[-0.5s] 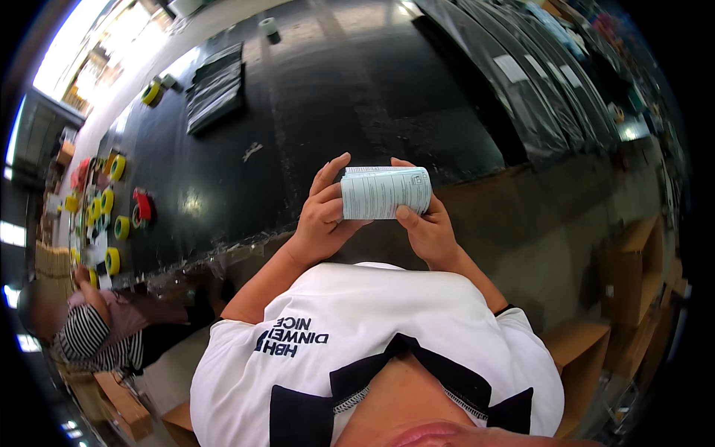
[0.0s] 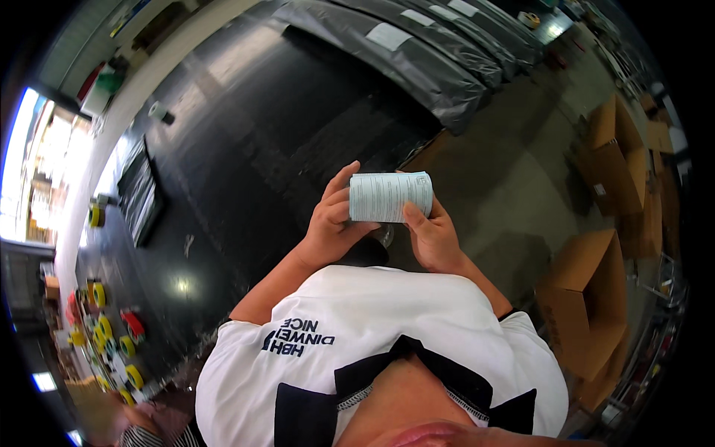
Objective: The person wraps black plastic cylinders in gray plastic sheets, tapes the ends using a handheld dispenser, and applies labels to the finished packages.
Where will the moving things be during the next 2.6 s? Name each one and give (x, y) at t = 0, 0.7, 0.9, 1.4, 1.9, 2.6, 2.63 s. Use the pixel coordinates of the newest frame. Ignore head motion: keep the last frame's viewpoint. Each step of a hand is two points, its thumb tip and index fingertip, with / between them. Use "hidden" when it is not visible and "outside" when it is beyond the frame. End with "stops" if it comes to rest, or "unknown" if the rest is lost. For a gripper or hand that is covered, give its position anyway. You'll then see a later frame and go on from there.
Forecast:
folded stack of labels with blue backing: (390, 197) (534, 114) (563, 112) (572, 80) (561, 56) (546, 31) (546, 31)
white printed shipping label: (390, 197) (533, 114) (561, 111) (570, 79) (491, 8) (481, 6) (481, 7)
left hand: (376, 224)/(379, 205) (524, 114)/(525, 115) (554, 110)/(546, 101) (568, 87)/(569, 75) outside/(481, 1) (487, 14)/(485, 9) (487, 14)/(485, 9)
right hand: (406, 205)/(401, 178) (541, 135)/(542, 119) (564, 129)/(566, 116) (570, 88)/(567, 80) (570, 59)/(563, 54) (554, 32)/(545, 29) (554, 32)/(544, 29)

